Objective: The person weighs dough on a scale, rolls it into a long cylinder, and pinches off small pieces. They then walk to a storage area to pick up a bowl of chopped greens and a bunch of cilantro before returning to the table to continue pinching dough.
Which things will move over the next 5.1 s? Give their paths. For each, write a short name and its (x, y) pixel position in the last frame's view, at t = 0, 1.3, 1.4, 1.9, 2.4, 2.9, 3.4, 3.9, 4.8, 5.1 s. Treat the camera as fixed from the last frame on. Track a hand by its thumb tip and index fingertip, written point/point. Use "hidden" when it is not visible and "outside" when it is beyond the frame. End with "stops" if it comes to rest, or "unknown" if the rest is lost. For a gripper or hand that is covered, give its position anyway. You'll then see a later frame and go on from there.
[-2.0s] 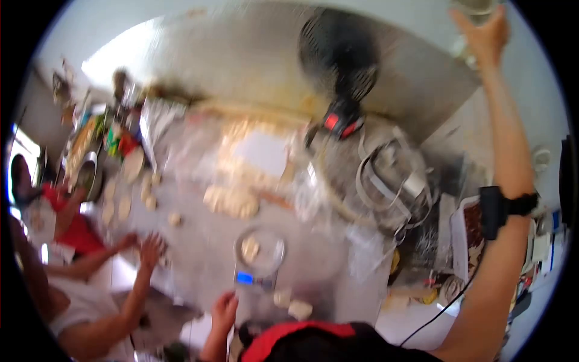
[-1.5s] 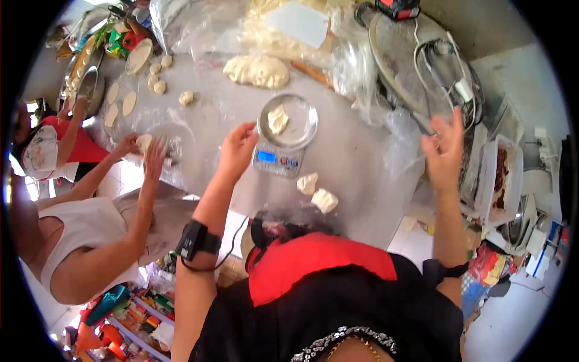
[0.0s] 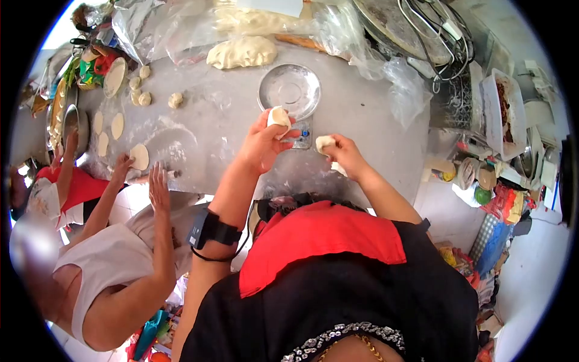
dough piece: (279, 120) (283, 90) (285, 91) (282, 91) (282, 91) (313, 106) (317, 135) (287, 107) stops
dough piece: (325, 144) (353, 173) (352, 171) (345, 163) (344, 165) (328, 156) stops
dough piece: (338, 168) (359, 180) (361, 178) (352, 175) (349, 171) (345, 167) stops
left hand: (285, 126)/(287, 112) (286, 94)/(279, 80) (277, 95)/(273, 84) (249, 124)/(246, 118) (269, 106)/(262, 97) (307, 113)/(308, 101) (316, 126)/(320, 117) (261, 89)/(268, 87) (255, 117)/(256, 113) (274, 112)/(270, 99)
right hand: (328, 150)/(324, 139) (373, 173)/(370, 168) (371, 168)/(369, 166) (352, 161)/(360, 163) (343, 163)/(344, 163) (340, 140)/(339, 136) (342, 145)/(343, 139) (363, 148)/(359, 142) (334, 157)/(331, 152) (332, 163)/(333, 151)

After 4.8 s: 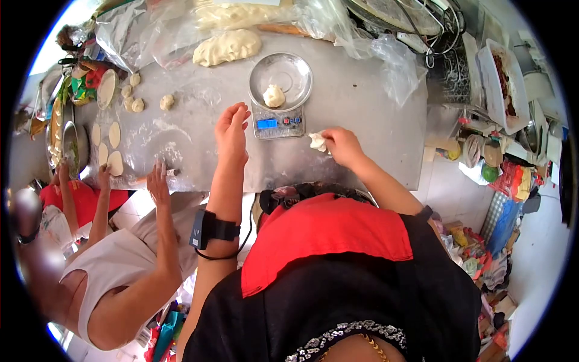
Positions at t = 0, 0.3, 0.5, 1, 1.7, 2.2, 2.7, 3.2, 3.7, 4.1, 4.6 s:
dough piece: (273, 95) (273, 95) (276, 91) (212, 87) (141, 91) stops
dough piece: (318, 141) (319, 140) (315, 140) (315, 141) (314, 141) (295, 136) (300, 149) (305, 160) stops
dough piece: (339, 150) (339, 150) (339, 150) (339, 150) (339, 150) (339, 150) (315, 144) (300, 124) (277, 77) stops
left hand: (241, 108)/(243, 104) (260, 101)/(255, 88) (278, 99)/(276, 83) (296, 139)/(294, 103) (235, 114)/(235, 104) (308, 150)/(306, 130) (330, 147)/(318, 114) (319, 123)/(301, 103) (243, 80)/(255, 82) (236, 106)/(243, 104) (259, 82)/(257, 79)
right hand: (329, 141)/(325, 136) (327, 147)/(327, 135) (320, 141)/(320, 129) (299, 100)/(269, 93) (325, 148)/(325, 130) (333, 128)/(335, 117) (330, 139)/(314, 141) (318, 137)/(313, 129) (339, 123)/(331, 127) (336, 136)/(334, 140) (332, 135)/(334, 138)

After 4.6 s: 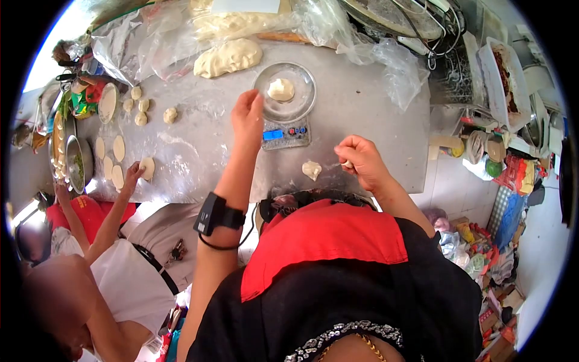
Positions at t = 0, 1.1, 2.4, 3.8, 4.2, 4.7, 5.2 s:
left hand: (263, 96)/(260, 92) (263, 85)/(270, 83) (278, 97)/(270, 83) (251, 117)/(254, 115) (247, 117)/(249, 113) (259, 105)/(249, 96) (278, 104)/(274, 95)
right hand: (339, 148)/(340, 151) (342, 151)/(339, 137) (346, 142)/(346, 138) (347, 154)/(347, 152) (339, 159)/(340, 158) (337, 158)/(340, 153) (336, 144)/(338, 135)

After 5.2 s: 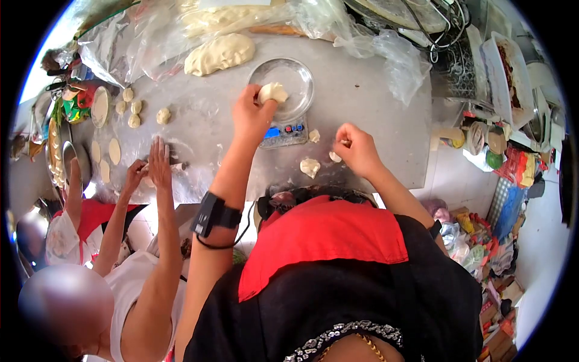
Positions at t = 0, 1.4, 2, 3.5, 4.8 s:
dough piece: (309, 167) (309, 167) (309, 167) (311, 165) (270, 105)
dough piece: (272, 93) (142, 105) stops
left hand: (272, 104)/(268, 94) (221, 113)/(227, 109) (234, 106)/(236, 102) (311, 171)/(301, 160) (237, 123)/(245, 121)
right hand: (334, 144)/(337, 135) (344, 153)/(340, 146) (338, 148)/(334, 141) (339, 160)/(343, 155) (357, 157)/(360, 154)

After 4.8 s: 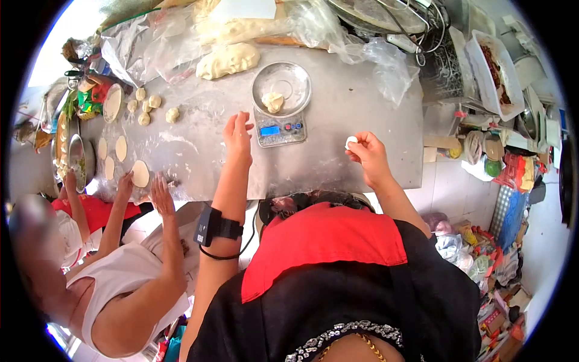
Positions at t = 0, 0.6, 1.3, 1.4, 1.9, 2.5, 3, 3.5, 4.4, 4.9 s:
dough piece: (272, 101) (272, 101) (303, 102) (308, 103) (305, 110) (264, 91) (266, 94) (266, 94) (268, 93) (307, 115)
left hand: (242, 113)/(249, 114) (240, 111)/(243, 112) (305, 105)/(293, 90) (316, 112)/(298, 90) (299, 108)/(302, 94) (258, 86)/(263, 75) (232, 100)/(234, 95) (235, 114)/(236, 108) (266, 98)/(261, 86) (308, 115)/(312, 101)
right hand: (351, 143)/(353, 140) (336, 130)/(337, 128) (331, 97)/(327, 95) (326, 96)/(323, 94) (329, 109)/(327, 106) (364, 125)/(363, 122) (362, 133)/(363, 126) (354, 128)/(352, 125) (343, 120)/(340, 113) (317, 121)/(320, 97)

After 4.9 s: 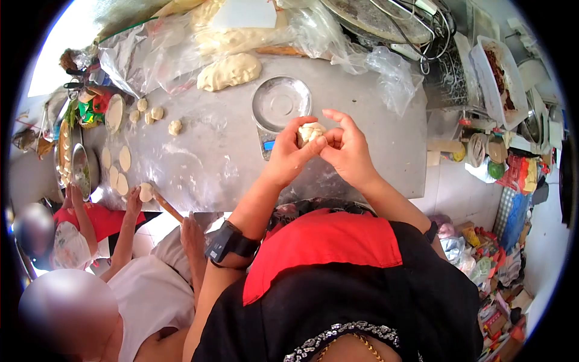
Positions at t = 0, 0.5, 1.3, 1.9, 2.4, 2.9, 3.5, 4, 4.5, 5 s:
dough piece: (310, 134) (286, 102) (286, 102) (289, 99) hidden hidden (152, 155) (152, 155) (152, 155) hidden
round dough ball: (175, 128) (175, 128) (175, 128) (175, 128) (175, 128) (175, 128) (175, 128) (189, 116) (179, 120) (179, 120)
left hand: (311, 138)/(315, 121) (247, 98)/(258, 99) (246, 121)/(248, 118) (289, 104)/(283, 88) (295, 105)/(276, 75) (179, 121)/(174, 115) (231, 110)/(226, 103) (192, 114)/(185, 112) (158, 107)/(155, 109) (141, 105)/(135, 109)
right hand: (320, 145)/(323, 119) (358, 140)/(354, 125) (348, 146)/(346, 137) (345, 124)/(342, 120) (308, 92)/(281, 88) (331, 90)/(314, 82) (335, 114)/(336, 114) (337, 111)/(337, 112) (339, 103)/(338, 107) (342, 103)/(342, 108)

